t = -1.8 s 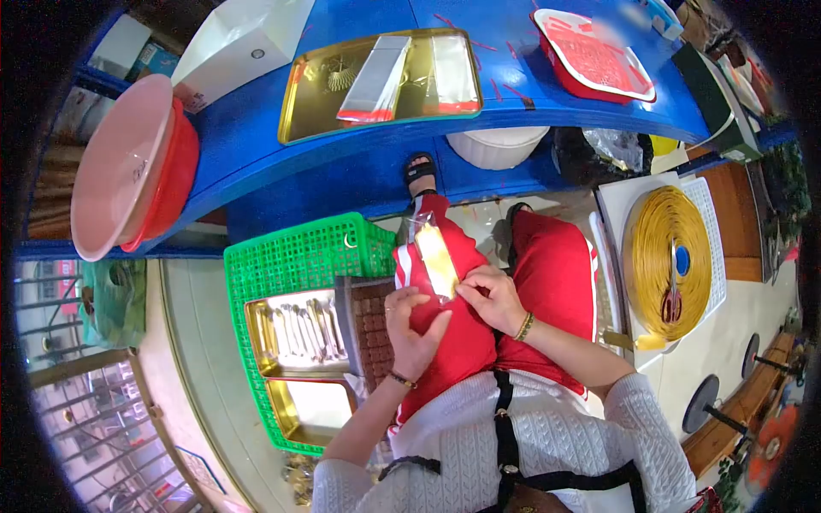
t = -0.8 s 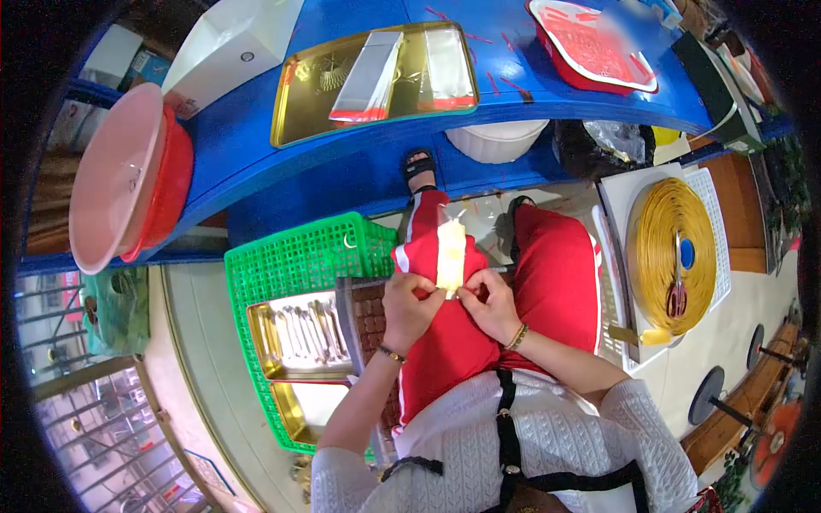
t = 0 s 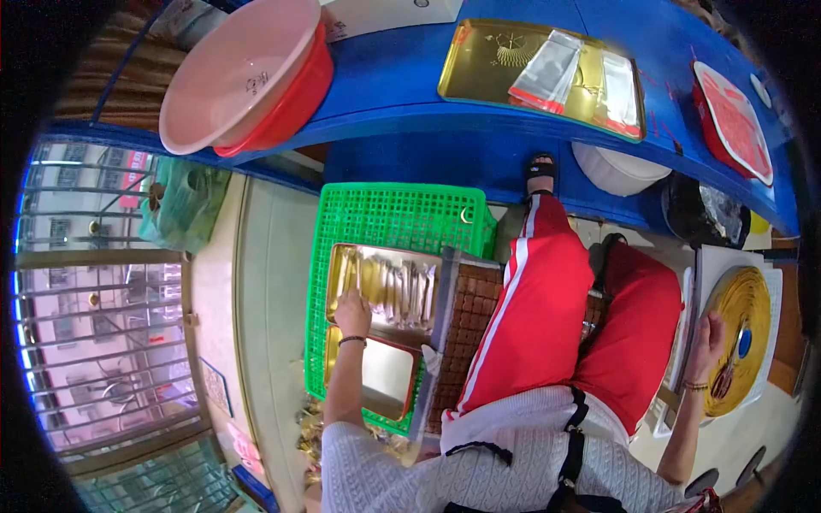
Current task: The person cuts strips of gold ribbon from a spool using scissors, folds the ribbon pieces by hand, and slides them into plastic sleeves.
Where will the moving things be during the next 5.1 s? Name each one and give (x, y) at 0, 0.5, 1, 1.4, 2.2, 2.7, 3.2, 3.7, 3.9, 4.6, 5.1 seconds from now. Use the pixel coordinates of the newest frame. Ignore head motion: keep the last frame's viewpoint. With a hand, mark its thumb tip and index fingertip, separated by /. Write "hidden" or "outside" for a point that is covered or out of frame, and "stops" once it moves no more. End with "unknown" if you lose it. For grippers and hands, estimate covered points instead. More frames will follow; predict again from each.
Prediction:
red-handled scissors: (726, 369) (726, 369) (726, 369) (726, 369) (726, 369) (726, 369) (726, 369) (732, 365) (733, 359) (657, 425) (670, 411)
gold ribbon strip: (693, 410) (693, 410) (698, 416) (700, 425) (754, 210) (718, 283) (662, 355) (632, 321) (627, 319) (641, 336) (647, 343)

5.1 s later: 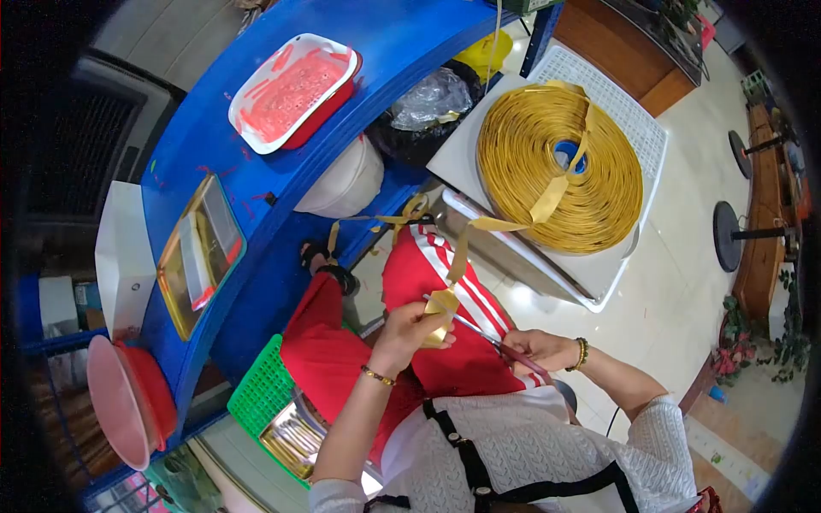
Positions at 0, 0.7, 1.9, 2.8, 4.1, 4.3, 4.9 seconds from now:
red-handled scissors: (505, 349) (606, 216) stops
gold ribbon strip: (439, 315) (383, 226) (286, 395) (288, 378) (285, 362) (234, 372) (274, 355)
left hand: (444, 315)/(450, 317) (403, 321)/(404, 316) (272, 379)/(279, 358) (313, 368)/(304, 352) (246, 347)/(279, 321) (189, 365)/(212, 358) (230, 353)/(262, 323)
right hand: (507, 372)/(511, 363) (597, 236)/(603, 239) (292, 417)/(283, 408) (285, 391)/(232, 345) (282, 353)/(269, 334) (322, 390)/(292, 333) (285, 362)/(279, 351)

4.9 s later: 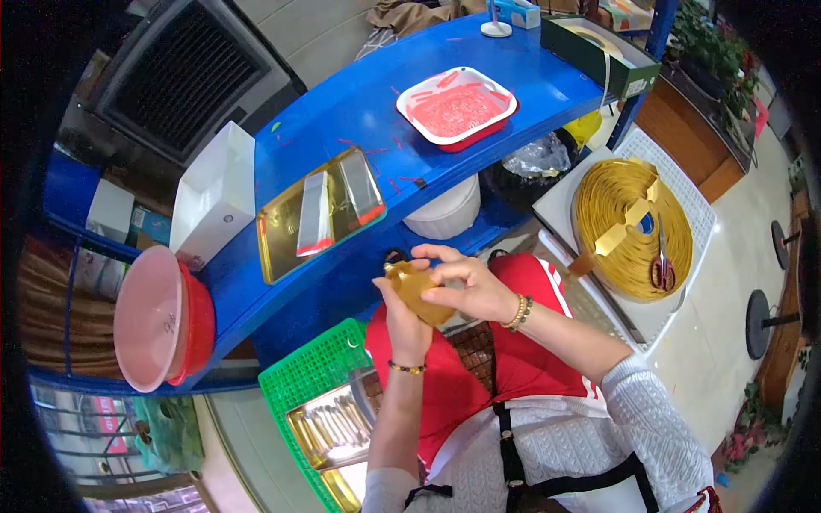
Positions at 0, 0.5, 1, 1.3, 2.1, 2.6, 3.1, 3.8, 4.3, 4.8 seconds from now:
gold ribbon strip: (418, 292) (350, 301) (418, 298) (428, 303) (413, 304) (427, 308) (417, 310) (440, 321) (462, 344) (455, 362)
left hand: (373, 279)/(414, 264) (309, 270)/(335, 250) (374, 283)/(412, 266) (408, 286)/(428, 271) (372, 300)/(409, 270) (429, 292)/(433, 274) (407, 291)/(426, 283) (444, 310)/(450, 301) (474, 330)/(481, 327) (466, 344)/(471, 345)
right hand: (429, 300)/(425, 291) (460, 351)/(450, 331) (431, 309)/(430, 302) (429, 294)/(421, 274) (437, 313)/(430, 306) (445, 299)/(436, 275) (481, 320)/(458, 312) (461, 317)/(463, 306) (447, 320)/(438, 293) (464, 344)/(450, 314)

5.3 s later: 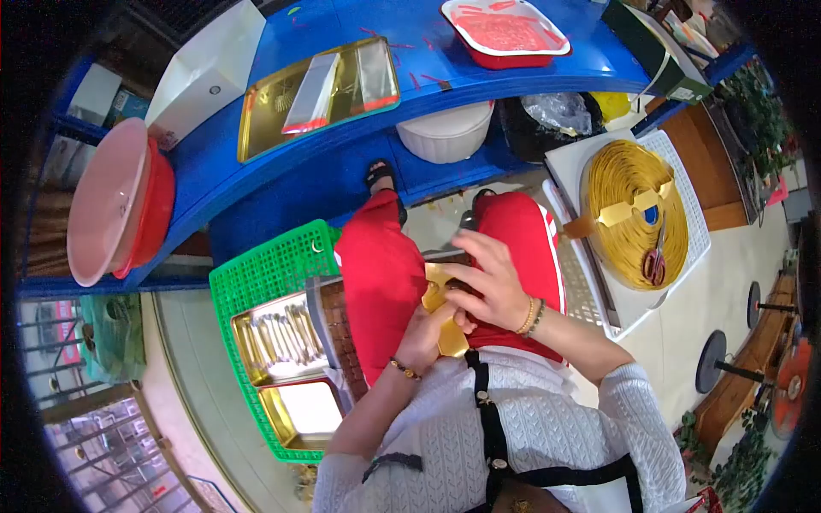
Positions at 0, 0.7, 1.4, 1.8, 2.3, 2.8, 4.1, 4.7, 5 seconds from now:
gold ribbon strip: (444, 315) (450, 303) (436, 279) (449, 271) (452, 279) (460, 316) (434, 292) (441, 297) (461, 323)
left hand: (458, 304)/(464, 303) (467, 292)/(465, 283) (448, 281)/(446, 277) (454, 282)/(444, 264) (461, 284)/(445, 256) (471, 301)/(478, 308) (434, 269)/(447, 268) (431, 269)/(444, 263) (458, 294)/(468, 295)
right hand: (451, 297)/(446, 278) (468, 295)/(465, 287) (458, 280)/(469, 253) (448, 270)/(458, 251) (461, 258)/(459, 252) (455, 283)/(450, 270) (449, 288)/(455, 271) (450, 302)/(450, 297) (460, 285)/(465, 275)

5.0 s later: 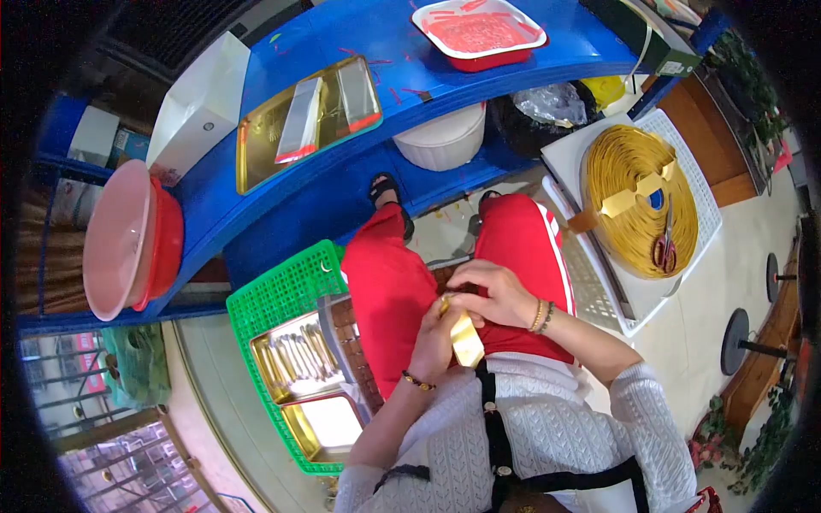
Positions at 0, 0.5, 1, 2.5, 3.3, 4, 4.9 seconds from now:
gold ribbon strip: (462, 333) (467, 340) (447, 317) (416, 276) (414, 198) (438, 204) (408, 298)
clear plastic sleeve: hidden hidden hidden hidden (346, 84) (351, 86) (377, 323)
left hand: (457, 304)/(468, 304) (468, 313)/(478, 316) (438, 288)/(450, 287) (402, 268)/(414, 258) (318, 149)/(321, 152) (353, 105)/(342, 120) (378, 316)/(376, 320)
right hand: (457, 296)/(461, 285) (455, 306)/(452, 301) (454, 306)/(456, 274) (442, 291)/(443, 282) (435, 226)/(441, 223) (457, 226)/(462, 224) (428, 312)/(433, 307)

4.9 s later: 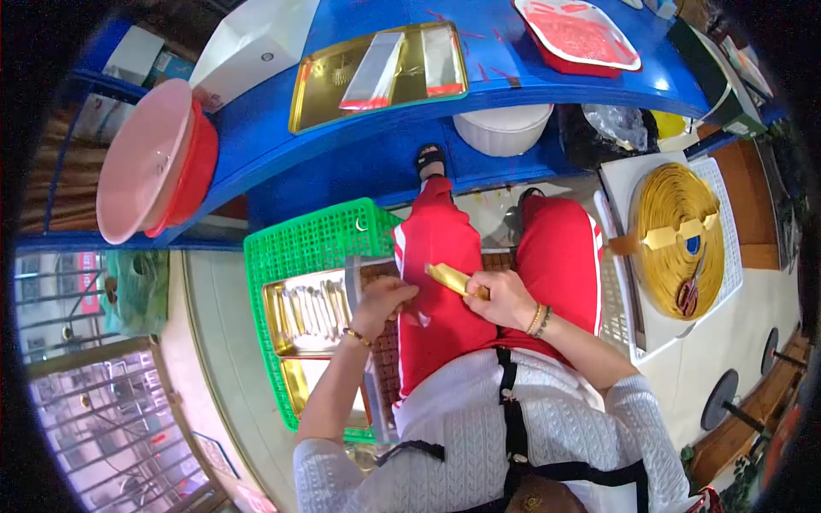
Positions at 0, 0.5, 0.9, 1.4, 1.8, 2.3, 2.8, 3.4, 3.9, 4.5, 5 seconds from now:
gold ribbon strip: (453, 280) (467, 304) (460, 286) (463, 271) (458, 269) (451, 267) (450, 258) (441, 246) (436, 240) stops
clear plastic sleeve: (417, 298) (418, 286) (420, 244) (431, 241) (420, 234) (430, 240) (442, 242) (433, 238) stops
left hand: (415, 290)/(411, 293) (411, 266)/(410, 276) (429, 262)/(435, 267) (446, 256)/(454, 252) (442, 234)/(451, 231) (412, 208)/(439, 225) (431, 221)/(460, 236) (428, 222)/(442, 219) (435, 229)/(454, 230) (435, 255)/(446, 266) (443, 283)/(449, 287)
right hand: (470, 298)/(476, 294) (488, 324)/(496, 322) (481, 307)/(487, 306) (477, 293)/(484, 293) (474, 293)/(481, 288) (478, 300)/(469, 276) (474, 292)/(468, 271) (473, 278)/(466, 258) (480, 278)/(469, 260) (457, 279)/(454, 279) (457, 294)/(460, 282)

